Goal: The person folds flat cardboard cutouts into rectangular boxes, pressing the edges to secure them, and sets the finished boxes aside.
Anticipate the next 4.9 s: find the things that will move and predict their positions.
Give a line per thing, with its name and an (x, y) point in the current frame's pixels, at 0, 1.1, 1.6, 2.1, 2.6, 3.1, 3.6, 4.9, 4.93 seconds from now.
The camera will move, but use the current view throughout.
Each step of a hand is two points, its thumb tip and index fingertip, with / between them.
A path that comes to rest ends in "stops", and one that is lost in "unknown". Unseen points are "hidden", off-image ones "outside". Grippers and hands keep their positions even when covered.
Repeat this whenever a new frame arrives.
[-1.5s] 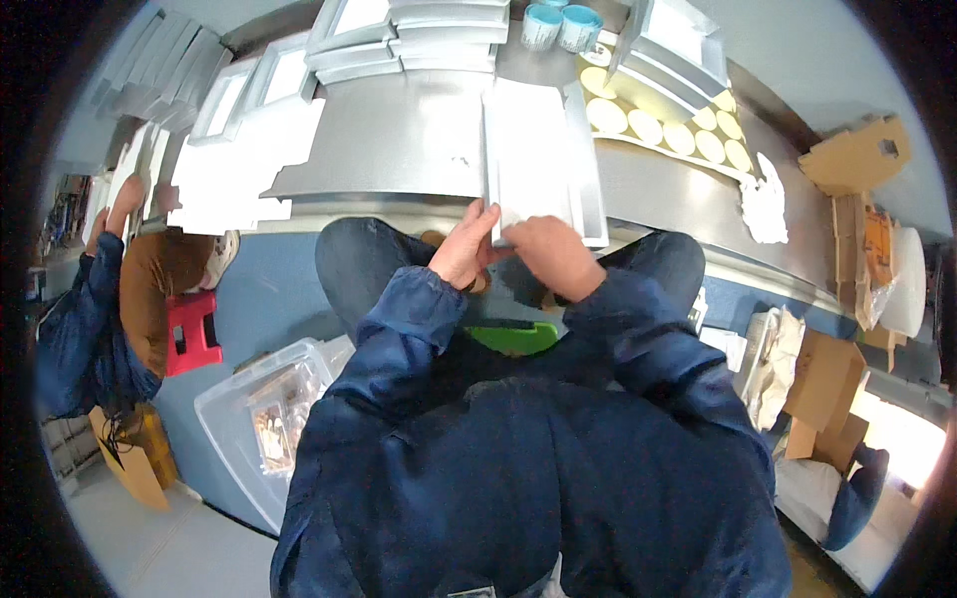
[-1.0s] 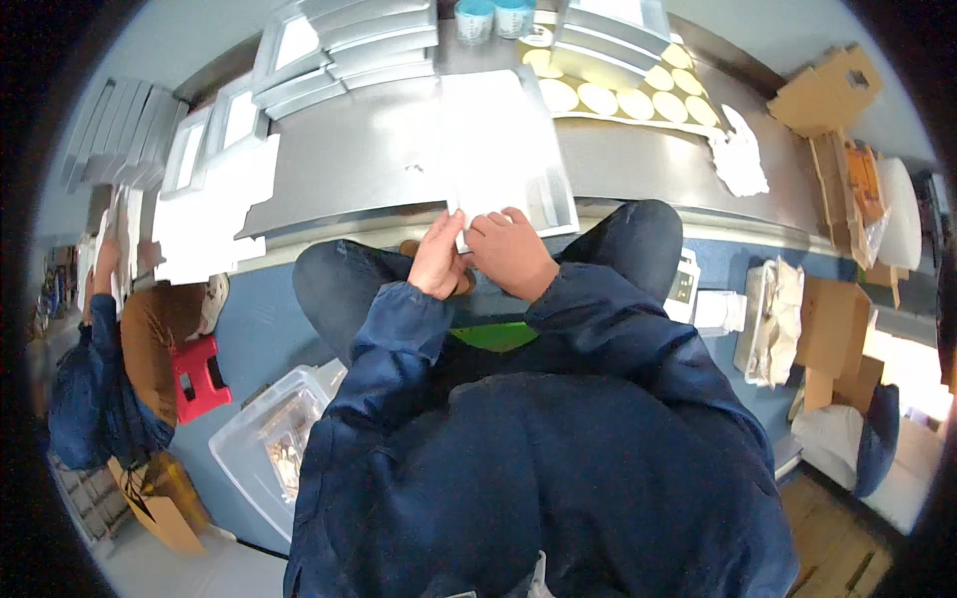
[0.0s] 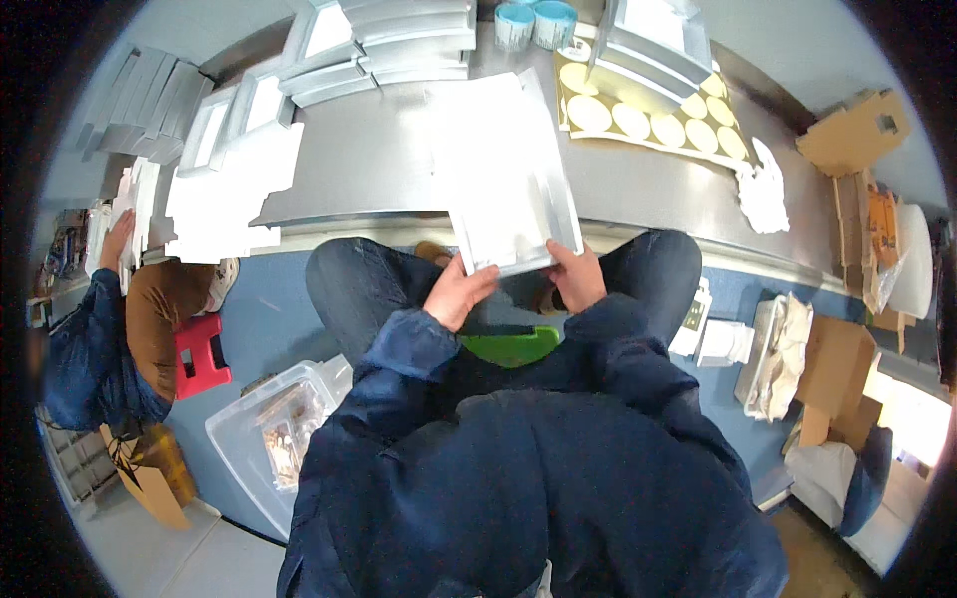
silver and white cardboard box: (504, 179) (509, 217) (500, 202) (483, 193) (526, 152) (513, 145) stops
left hand: (487, 264)/(487, 251) (451, 191)/(449, 193) (452, 168)/(442, 170) (480, 144)/(480, 136) (456, 233)/(497, 215) (503, 204)/(497, 200) (498, 191)/(511, 177) (497, 183)/(504, 174) (490, 183)/(500, 170)
right hand: (550, 241)/(549, 231) (553, 192)/(558, 189) (541, 169)/(549, 168) (558, 159)/(590, 117) (587, 193)/(586, 192) (542, 209)/(547, 212) (529, 200)/(534, 202) (529, 187)/(532, 183) (531, 186)/(533, 180)

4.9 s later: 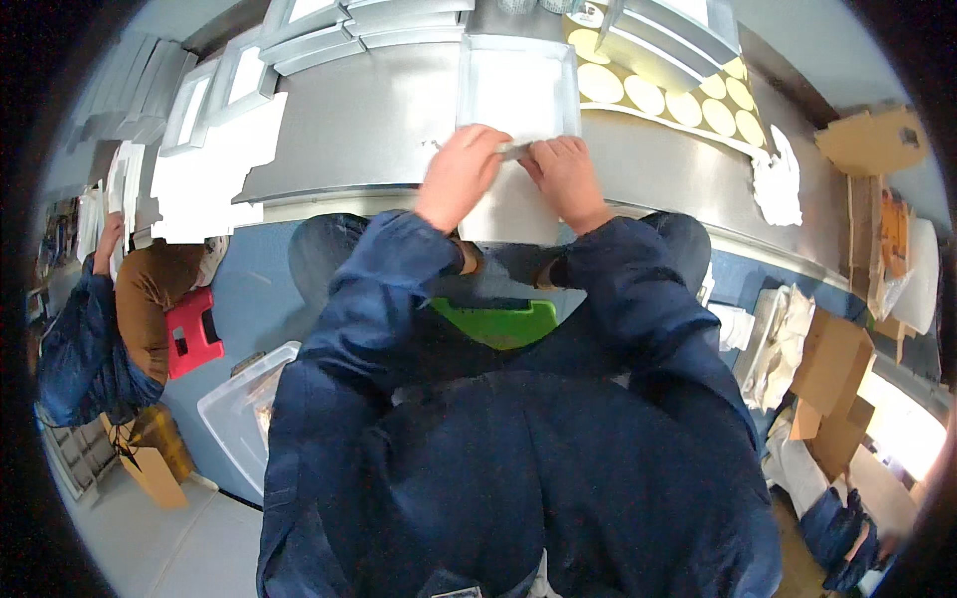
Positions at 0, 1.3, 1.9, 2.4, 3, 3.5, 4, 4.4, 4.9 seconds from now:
left hand: (485, 157)/(497, 143) (459, 198)/(470, 172) (456, 193)/(466, 173) (454, 183)/(461, 157) (445, 178)/(463, 158) (455, 192)/(491, 173) (456, 190)/(489, 168) (471, 170)/(481, 155) (483, 140)/(474, 117)
right hand: (531, 160)/(533, 153) (569, 195)/(565, 179) (572, 195)/(559, 169) (568, 180)/(560, 153) (567, 182)/(553, 167) (563, 198)/(534, 178) (558, 197)/(531, 165) (553, 190)/(536, 162) (547, 164)/(560, 122)

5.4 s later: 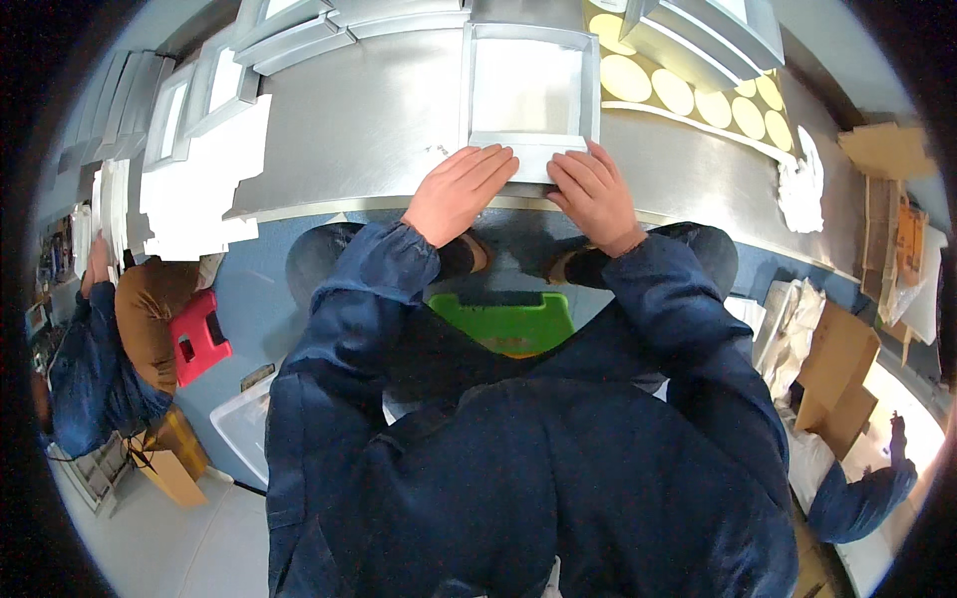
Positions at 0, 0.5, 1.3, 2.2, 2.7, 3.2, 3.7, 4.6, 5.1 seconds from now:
silver and white cardboard box: (531, 102) (527, 104) (520, 135) (571, 165) (578, 197) (574, 176) (584, 213) (602, 233) (602, 221)
left hand: (489, 187)/(513, 160) (488, 179)/(506, 167) (485, 216)/(483, 210) (511, 224)/(494, 213) (497, 219)/(492, 216) (502, 212)/(503, 200) (507, 241)/(511, 224) (512, 243)/(514, 226) (509, 227)/(505, 215)
right hand: (562, 186)/(553, 164) (563, 177)/(558, 169) (552, 217)/(561, 208) (532, 251)/(519, 236) (531, 236)/(531, 227) (537, 210)/(537, 211) (542, 237)/(543, 235) (529, 249)/(530, 246) (522, 246)/(522, 240)

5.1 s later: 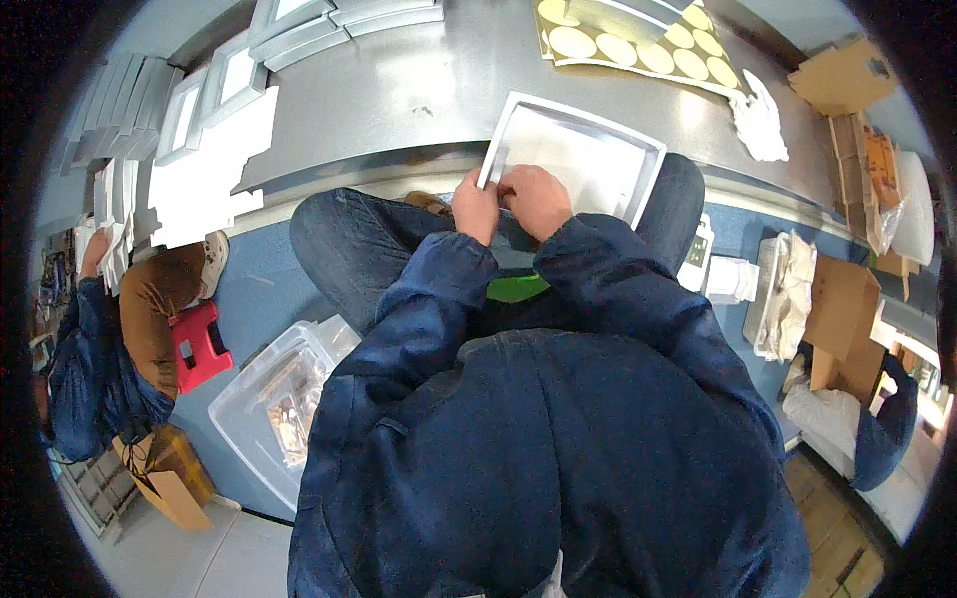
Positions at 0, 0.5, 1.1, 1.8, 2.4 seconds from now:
silver and white cardboard box: (574, 163) (570, 160) (579, 157) (538, 154) (533, 130)
left hand: (491, 179)/(488, 172) (488, 166)/(501, 167) (490, 161)/(503, 162) (469, 193)/(467, 181) (488, 170)/(478, 161)
right hand: (505, 192)/(505, 189) (503, 188)/(505, 186) (507, 187)/(508, 186) (522, 145)/(515, 140) (483, 155)/(469, 146)

